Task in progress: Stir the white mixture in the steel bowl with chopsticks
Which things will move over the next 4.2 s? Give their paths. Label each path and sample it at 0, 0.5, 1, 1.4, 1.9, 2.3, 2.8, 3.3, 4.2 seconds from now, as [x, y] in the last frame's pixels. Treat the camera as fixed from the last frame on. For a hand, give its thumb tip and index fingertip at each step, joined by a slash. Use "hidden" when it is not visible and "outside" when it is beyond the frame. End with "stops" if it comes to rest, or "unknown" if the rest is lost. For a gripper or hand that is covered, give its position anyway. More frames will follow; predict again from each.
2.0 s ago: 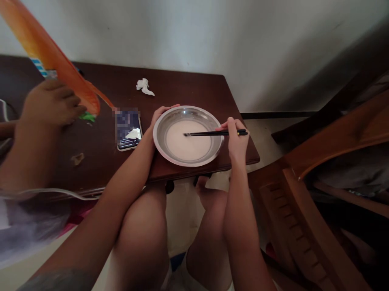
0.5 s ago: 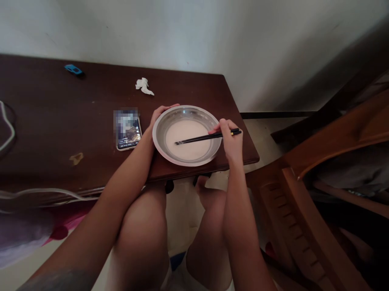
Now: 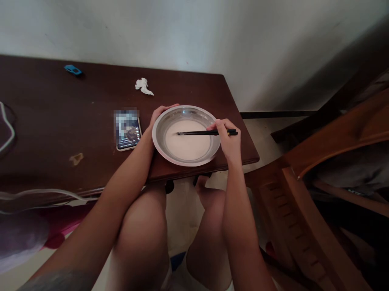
pair of black chopsticks: [207, 133] [213, 133] [218, 135] [216, 133] [219, 136] [218, 137] [210, 137] [209, 133] [217, 135]
right hand: [221, 121]/[214, 130] [228, 119]/[219, 130] [236, 118]/[225, 129] [233, 118]/[222, 129] [236, 118]/[225, 130] [233, 118]/[223, 130] [227, 118]/[219, 130] [224, 119]/[216, 130] [233, 118]/[221, 131]

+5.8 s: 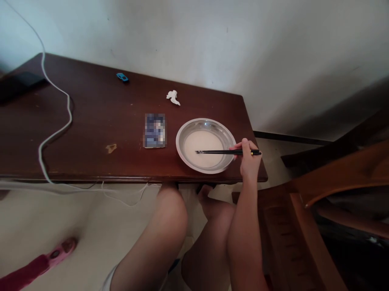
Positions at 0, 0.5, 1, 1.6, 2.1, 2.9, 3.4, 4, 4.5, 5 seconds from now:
pair of black chopsticks: [229, 152] [221, 150] [238, 148] [227, 150] [233, 146] [239, 149] [242, 156] [232, 148] [244, 153] [239, 157]
right hand: [244, 138]/[236, 148] [241, 139]/[233, 146] [254, 139]/[243, 146] [246, 139]/[236, 147] [251, 140]/[241, 147] [256, 142]/[244, 150] [260, 143]/[247, 152] [251, 142]/[241, 149] [262, 143]/[249, 150] [257, 143]/[246, 151]

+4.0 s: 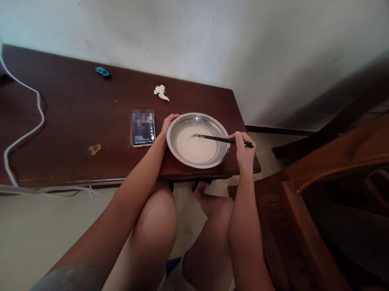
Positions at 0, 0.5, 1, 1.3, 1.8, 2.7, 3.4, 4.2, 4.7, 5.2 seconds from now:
pair of black chopsticks: [224, 140] [236, 145] [232, 149] [238, 144] [230, 149] [222, 142] [217, 144] [218, 146] [220, 148] [228, 160]
right hand: [243, 132]/[233, 141] [253, 133]/[241, 141] [249, 133]/[238, 142] [254, 132]/[243, 141] [249, 133]/[238, 142] [241, 137]/[231, 144] [235, 131]/[228, 141] [237, 134]/[228, 145] [234, 145]/[225, 152] [245, 149]/[232, 157]

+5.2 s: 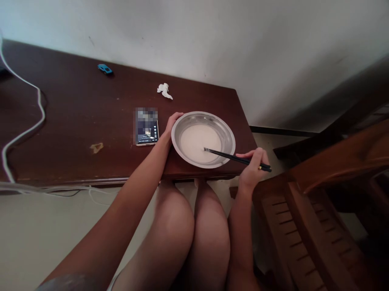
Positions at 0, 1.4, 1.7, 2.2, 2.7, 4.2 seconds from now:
pair of black chopsticks: [237, 159] [232, 151] [222, 151] [233, 152] [237, 160] [232, 158]
right hand: [255, 148]/[241, 156] [248, 147]/[236, 152] [244, 146]/[233, 153] [248, 146]/[236, 151] [255, 147]/[240, 155] [253, 148]/[239, 155]

